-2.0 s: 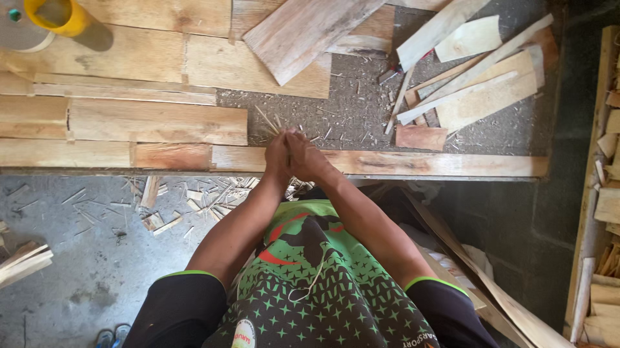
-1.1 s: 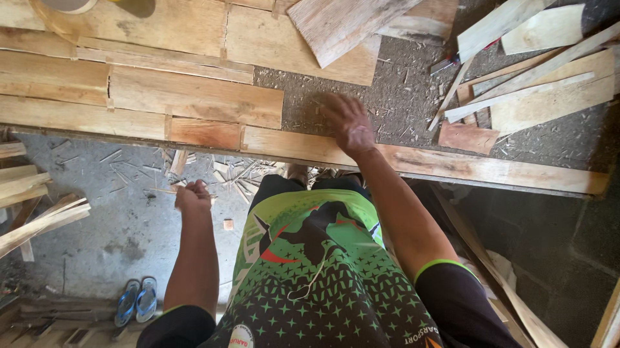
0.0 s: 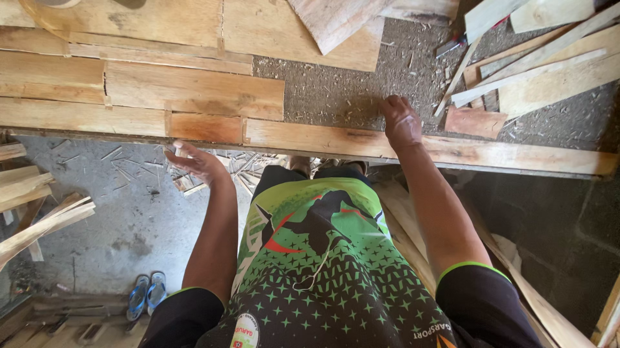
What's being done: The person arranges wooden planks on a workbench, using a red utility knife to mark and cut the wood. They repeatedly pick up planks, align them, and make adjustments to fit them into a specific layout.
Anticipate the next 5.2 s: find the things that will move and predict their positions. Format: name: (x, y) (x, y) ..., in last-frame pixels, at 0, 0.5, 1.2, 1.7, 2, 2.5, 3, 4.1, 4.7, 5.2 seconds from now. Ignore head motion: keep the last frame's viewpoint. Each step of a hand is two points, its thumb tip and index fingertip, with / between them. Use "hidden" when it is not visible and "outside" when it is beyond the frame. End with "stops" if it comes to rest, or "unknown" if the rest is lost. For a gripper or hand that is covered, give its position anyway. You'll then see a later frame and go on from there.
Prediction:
left hand: (177, 145)/(167, 152) (202, 134)/(178, 143) (205, 119)/(171, 140) (189, 133)/(170, 145) (187, 127)/(168, 147) (195, 122)/(171, 142) (177, 102)/(149, 113) (187, 93)/(151, 107) (187, 91)/(151, 105) (182, 85)/(147, 101)
right hand: (390, 111)/(379, 108) (368, 103)/(374, 106) (371, 122)/(376, 103) (366, 132)/(387, 108) (368, 133)/(389, 109) (367, 115)/(393, 101) (380, 111)/(406, 98) (382, 107)/(409, 97) (378, 104)/(403, 92) (377, 107)/(400, 95)

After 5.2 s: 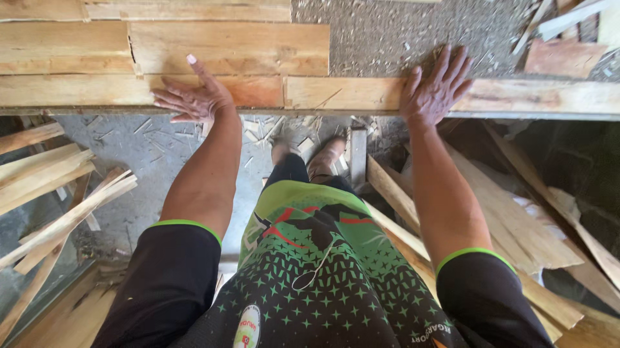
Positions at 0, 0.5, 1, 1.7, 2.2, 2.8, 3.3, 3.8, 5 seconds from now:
left hand: (192, 57)/(159, 78) (190, 58)/(162, 78) (189, 59)/(164, 77) (181, 59)/(154, 77) (178, 59)/(152, 78) (181, 58)/(150, 80) (184, 60)/(151, 81) (182, 60)/(152, 76) (186, 68)/(154, 85)
right hand: (417, 65)/(449, 46) (414, 66)/(449, 45) (415, 60)/(450, 41) (401, 63)/(438, 39) (400, 60)/(436, 34) (401, 61)/(436, 36) (402, 58)/(440, 29) (397, 64)/(439, 43) (404, 75)/(443, 53)

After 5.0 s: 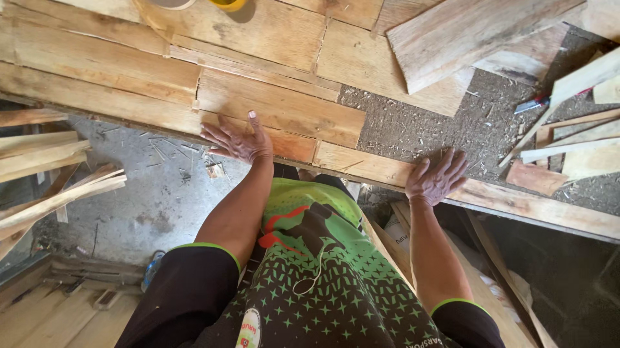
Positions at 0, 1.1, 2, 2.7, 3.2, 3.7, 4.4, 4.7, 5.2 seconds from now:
long pale veneer strip: (596, 72) (596, 72) outside outside outside stops
red utility knife: (541, 102) (541, 102) (541, 102) (541, 102) (541, 102) (612, 119) outside (595, 142) (421, 174)
left hand: (252, 111)/(214, 116) (357, 171)/(366, 141) (379, 166)/(382, 129) (384, 163)/(381, 128) (380, 162)/(380, 126) (392, 175)/(376, 129) (398, 171)/(372, 125) (389, 166)/(371, 125) (352, 162)/(376, 140)
right hand: (426, 158)/(456, 149) (399, 143)/(398, 138) (577, 91)/outside outside (609, 109)/outside (580, 99)/(582, 97) (589, 104)/(586, 107) (533, 132)/(539, 123) (402, 175)/(413, 150)

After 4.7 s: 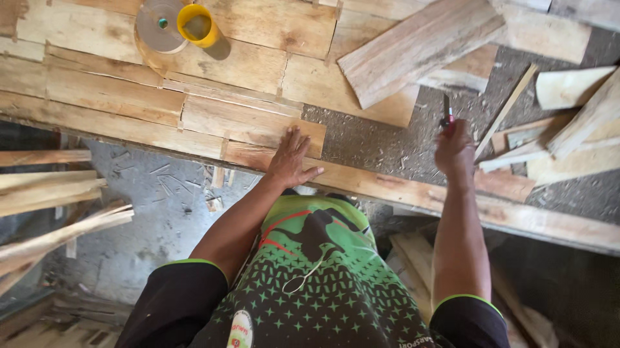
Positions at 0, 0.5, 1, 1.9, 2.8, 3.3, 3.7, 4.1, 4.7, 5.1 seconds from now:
red utility knife: (449, 121) (333, 163) (313, 161) (306, 174) (312, 161) (309, 169) (310, 173) (314, 160) (311, 164) (309, 167)
left hand: (322, 171)/(306, 136) (292, 171)/(313, 150) (289, 169)/(308, 159) (294, 162)/(309, 159) (299, 163)/(312, 157) (292, 162)/(312, 156) (293, 164)/(312, 156) stops
right hand: (445, 136)/(447, 127) (331, 178)/(336, 153) (312, 172)/(317, 154) (301, 188)/(307, 168) (309, 173)/(312, 155) (305, 182)/(308, 163) (307, 185)/(309, 165) (310, 172)/(317, 153) (305, 178)/(313, 157) (302, 181)/(311, 160)

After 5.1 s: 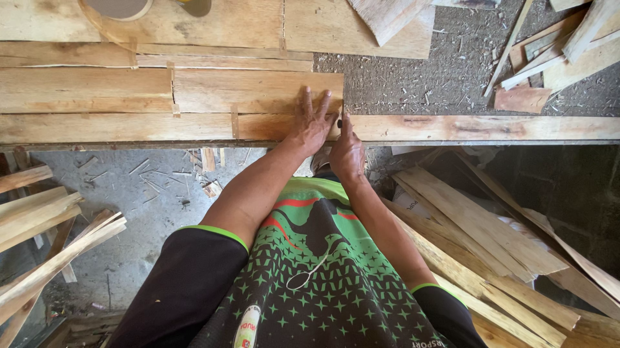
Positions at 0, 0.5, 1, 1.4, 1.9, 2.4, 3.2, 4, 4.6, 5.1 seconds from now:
red utility knife: (342, 122) (342, 127) (343, 131) (349, 122) (345, 116) (343, 132) (346, 114) (357, 91) (396, 77) (542, 79)
left hand: (328, 123)/(341, 108) (327, 123)/(339, 110) (326, 121)/(342, 108) (325, 124)/(338, 110) (322, 122)/(338, 110) (326, 127)/(339, 110) (322, 121)/(339, 112) (315, 124)/(334, 99) (321, 125)/(337, 95) (343, 131)/(353, 95)
right hand: (340, 139)/(346, 114) (341, 148)/(349, 118) (344, 150)/(349, 123) (351, 133)/(353, 112) (346, 131)/(348, 110) (341, 146)/(347, 123) (349, 129)/(348, 107) (348, 108)/(346, 97) (378, 96)/(381, 90) (508, 88)/(513, 82)

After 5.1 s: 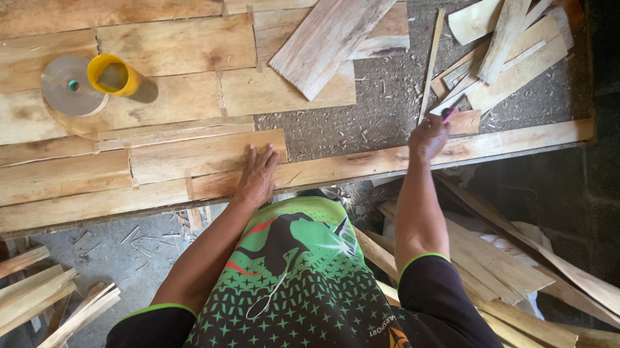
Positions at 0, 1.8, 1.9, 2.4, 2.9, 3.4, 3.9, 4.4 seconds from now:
red utility knife: (449, 114) (418, 61) (368, 68) (318, 68) (337, 83) (437, 87) (383, 103) (388, 104)
wide pinkish veneer sheet: (334, 35) (334, 35) (334, 35) (337, 35) (353, 28) (396, 22) (382, 27) (440, 12)
left hand: (274, 183)/(276, 151) (274, 182)/(277, 150) (274, 182)/(276, 151) (271, 184)/(276, 154) (279, 179)/(274, 150) (281, 181)/(273, 157) (285, 178)/(275, 160) (283, 180)/(273, 163)
right hand: (424, 125)/(427, 119) (417, 73)/(417, 63) (357, 82)/(358, 69) (309, 105)/(320, 71) (335, 89)/(331, 80) (412, 87)/(413, 80) (385, 95)/(392, 86) (393, 91)/(400, 80)

